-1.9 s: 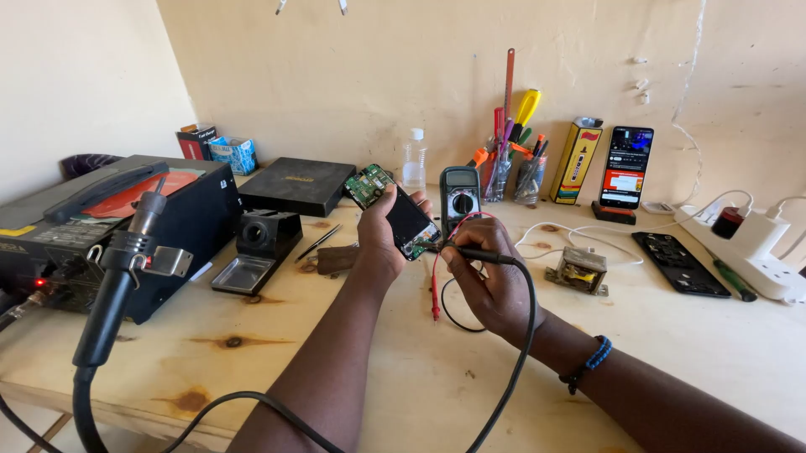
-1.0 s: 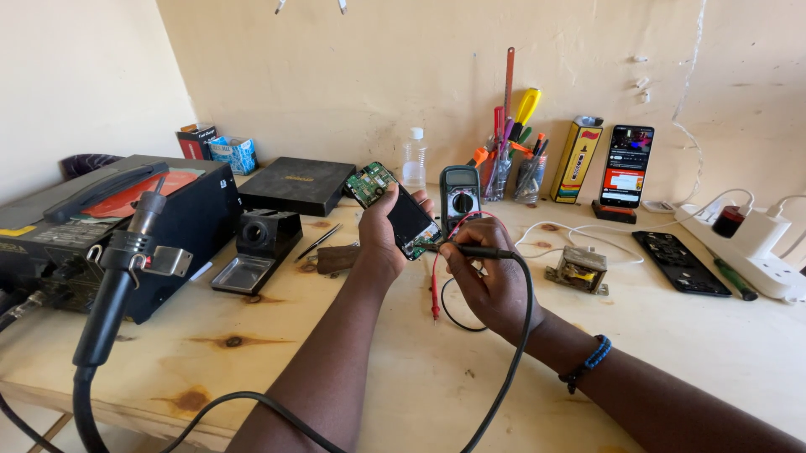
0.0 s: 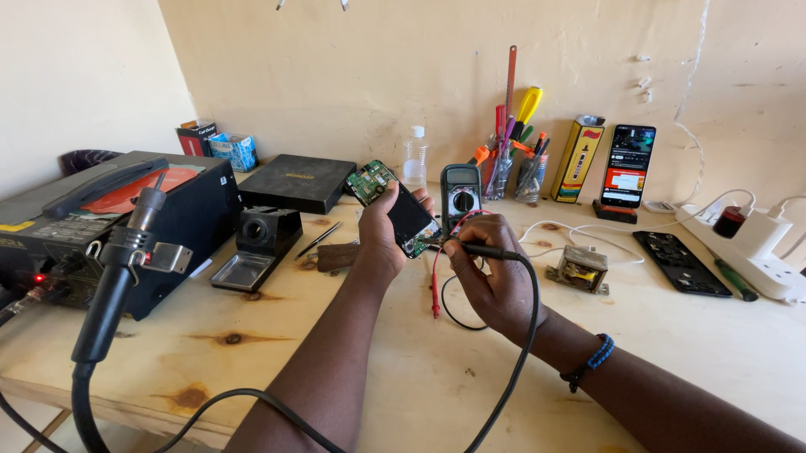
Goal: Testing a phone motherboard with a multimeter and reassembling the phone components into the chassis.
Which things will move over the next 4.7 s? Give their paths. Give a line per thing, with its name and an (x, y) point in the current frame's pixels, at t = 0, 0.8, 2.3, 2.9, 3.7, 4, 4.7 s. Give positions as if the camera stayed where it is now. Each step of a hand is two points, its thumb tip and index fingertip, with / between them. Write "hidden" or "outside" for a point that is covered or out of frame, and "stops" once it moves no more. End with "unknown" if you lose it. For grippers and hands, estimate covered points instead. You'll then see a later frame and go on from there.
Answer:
opened phone with green circuit board: (395, 209) (435, 228) (433, 220) (427, 214) (433, 215) stops
black corded soldering iron: (484, 250) (240, 196) (241, 243) stops
flat black phone battery: (408, 215) (445, 232) (440, 226) (435, 219) (441, 222) stops
left hand: (394, 183)/(407, 182) (384, 192)/(396, 195) (429, 193)/(451, 198) (427, 185)/(450, 190) (433, 187)/(456, 192) (435, 187)/(457, 192) (434, 192)/(456, 200)
right hand: (451, 241)/(463, 238) (213, 211)/(226, 202) (489, 237)/(485, 232) (465, 256)/(462, 249) (460, 259)/(457, 258) stops

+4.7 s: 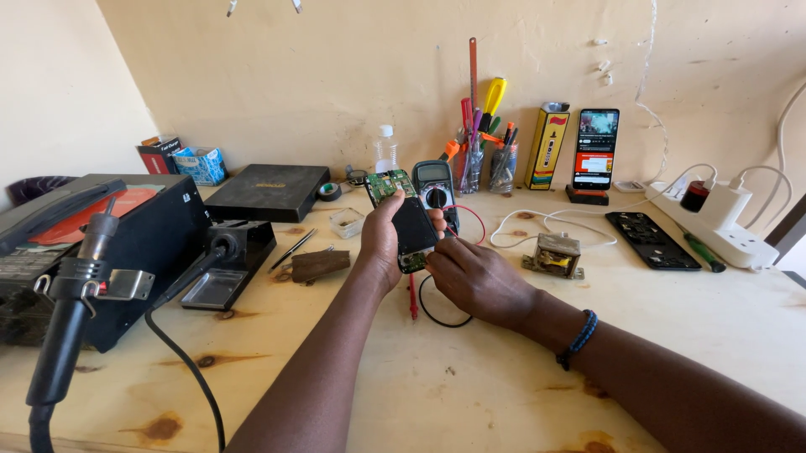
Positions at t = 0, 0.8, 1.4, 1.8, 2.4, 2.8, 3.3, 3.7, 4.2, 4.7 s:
opened phone with green circuit board: (404, 221) (362, 205) (392, 222) (409, 231) (397, 221) (399, 220) (410, 220) stops
flat black phone battery: (413, 226) (372, 208) hidden hidden (406, 226) (401, 226) (410, 230) stops
metal tweezers: (292, 249) (292, 249) (292, 249) (281, 272) (429, 154) (422, 268) (423, 276) (421, 283) (422, 282) (437, 276)
left hand: (403, 193)/(426, 199) (348, 178)/(369, 185) (400, 215)/(400, 225) (427, 217)/(424, 224) (382, 178)/(420, 200) (356, 175)/(426, 190) (376, 169)/(426, 186) (378, 176)/(434, 185) (365, 173)/(432, 185) (366, 181)/(402, 191)
right hand: (432, 262)/(430, 263) (492, 198)/(489, 197) (318, 226)/(310, 225) (290, 260)/(292, 261) (415, 178)/(413, 168) (412, 250)/(412, 233) (419, 254)/(418, 238) (423, 255)/(411, 234) (425, 254)/(410, 236) (423, 257)/(414, 227)

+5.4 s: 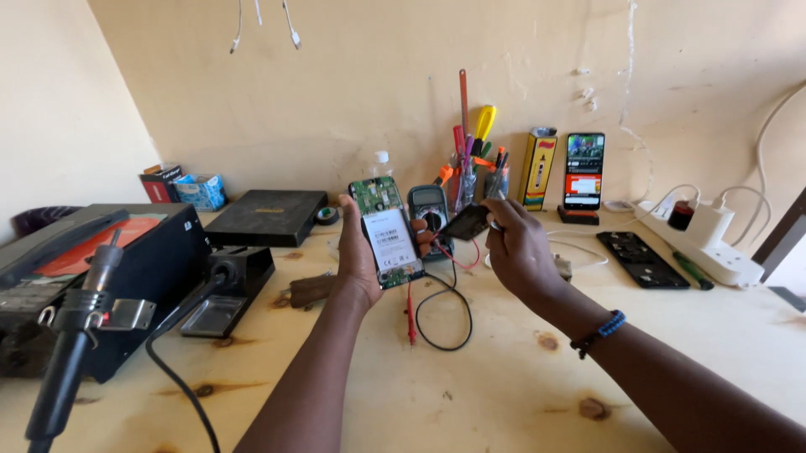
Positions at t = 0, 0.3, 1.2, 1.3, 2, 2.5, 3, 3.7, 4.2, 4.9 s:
opened phone with green circuit board: (387, 232) (391, 237) (419, 239) (425, 243) (434, 248) (436, 250) (439, 252) (440, 253) (446, 257) (445, 260)
flat black phone battery: (467, 224) (476, 277) (473, 311) stops
left hand: (338, 195)/(408, 204) (348, 200)/(414, 211) (376, 199)/(443, 204) (385, 199)/(454, 212) (404, 202)/(467, 211) (406, 204)/(469, 217) (409, 203)/(475, 219) (407, 202)/(478, 231) (418, 205)/(477, 237) (417, 210)/(479, 239)
right hand: (497, 221)/(482, 201) (494, 270)/(480, 267) (488, 305)/(486, 294) (491, 303)/(491, 296) (486, 297)/(491, 296) (488, 302)/(492, 298) (487, 300)/(490, 298) (487, 295)/(488, 293) (485, 261)/(477, 259) (498, 201)/(494, 208)

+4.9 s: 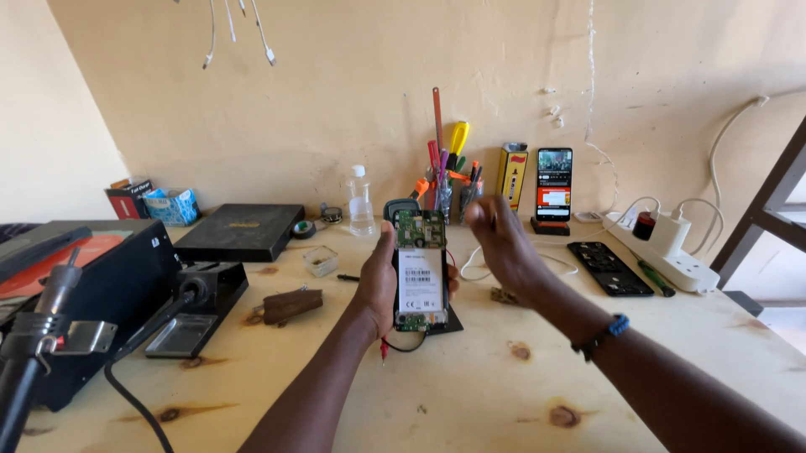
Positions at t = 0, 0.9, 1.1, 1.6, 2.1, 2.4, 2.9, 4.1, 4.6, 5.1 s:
opened phone with green circuit board: (421, 269) (429, 271) (430, 271) (431, 269) (430, 270) (430, 271) (427, 272) (389, 259) (400, 266) (408, 270)
metal tweezers: hidden (459, 272) (460, 272) (456, 277) (461, 277) (461, 277) (454, 279) (438, 285) (464, 302) (464, 302)
pink toothbrush: (442, 171) (442, 171) (442, 171) (442, 171) (442, 171) (442, 171) (442, 171) (442, 171) (437, 170) (442, 153)
left hand: (392, 220)/(454, 248) (402, 225)/(445, 253) (406, 225)/(442, 254) (418, 223)/(432, 279) (421, 219)/(431, 280) (426, 219)/(436, 280) (406, 215)/(428, 237) (412, 242)/(413, 236) (408, 248)/(419, 248) (419, 252)/(430, 256)
right hand: (471, 211)/(468, 218) (446, 250)/(450, 248) (448, 249)/(451, 249) (446, 252)/(452, 253) (448, 253)/(454, 256) (448, 253)/(454, 255) (443, 256)/(440, 248) (449, 282)/(440, 281) (452, 156)/(446, 159) (461, 115)/(460, 116)

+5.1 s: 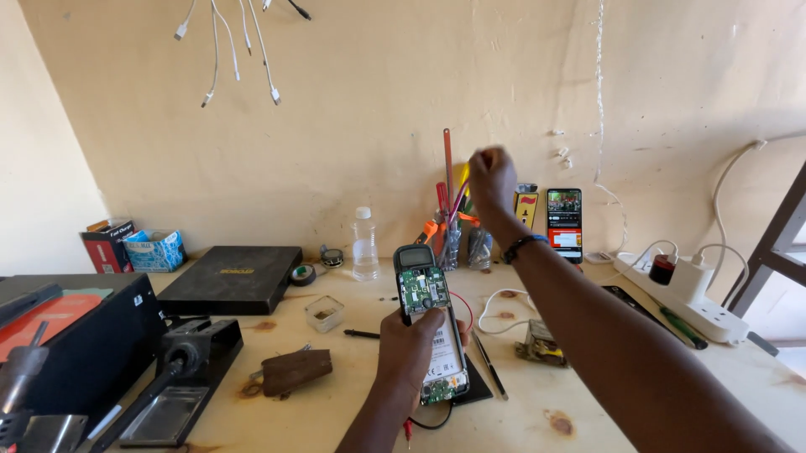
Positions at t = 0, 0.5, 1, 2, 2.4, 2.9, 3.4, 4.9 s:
opened phone with green circuit board: (435, 335) (438, 336) (461, 345) (458, 340) (453, 330) (437, 324) (412, 312) (462, 346)
pink toothbrush: (460, 199) (571, 342) (585, 333) (602, 330) (621, 314) (655, 310) (634, 309) (602, 393)
small metal transformer with yellow core: (544, 344) (544, 344) (544, 344) (544, 344) (544, 344) (544, 344) (541, 317) hidden
left hand: (446, 314)/(458, 318) (449, 316)/(432, 311) (498, 313)/(459, 308) (487, 315)/(457, 309) (478, 313)/(463, 314) (467, 300)/(454, 297) (427, 288)/(432, 286) (470, 324)/(453, 320)
right hand: (476, 159)/(474, 160) (480, 321)/(459, 304) (474, 316)/(458, 309) (489, 310)/(472, 308) (502, 289)/(492, 287) (519, 318)/(521, 290) (529, 313)/(519, 289) (489, 328)/(494, 331)

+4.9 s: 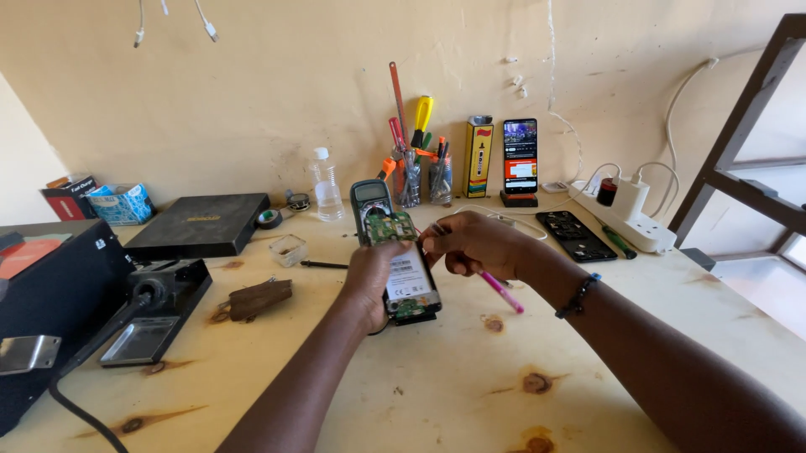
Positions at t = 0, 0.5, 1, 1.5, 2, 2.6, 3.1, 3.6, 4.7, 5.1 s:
opened phone with green circuit board: (403, 266) (437, 280) (468, 297) (458, 313) stops
pink toothbrush: (491, 281) (508, 287) (537, 287) (526, 287) (480, 241) (478, 235) (463, 248) (456, 255) stops
clear plastic bottle with white cap: (326, 185) (326, 185) (326, 185) (326, 185) (319, 177) (341, 206) (337, 237) (333, 231) stops
left hand: (411, 246)/(401, 247) (435, 253)/(423, 261) (418, 278)/(425, 281) (342, 208)/(350, 215) (331, 166)/(300, 148) (356, 224)/(341, 172) (357, 252)/(376, 219) (349, 241)/(378, 212) (346, 236)/(379, 204) (347, 238)/(379, 204)
right hand: (424, 247)/(429, 250) (441, 264)/(450, 260) (470, 280)/(477, 278) (471, 293)/(479, 300) (440, 235)/(431, 230) (450, 230)/(445, 223) (427, 254)/(428, 255) (425, 259)/(422, 260) stops

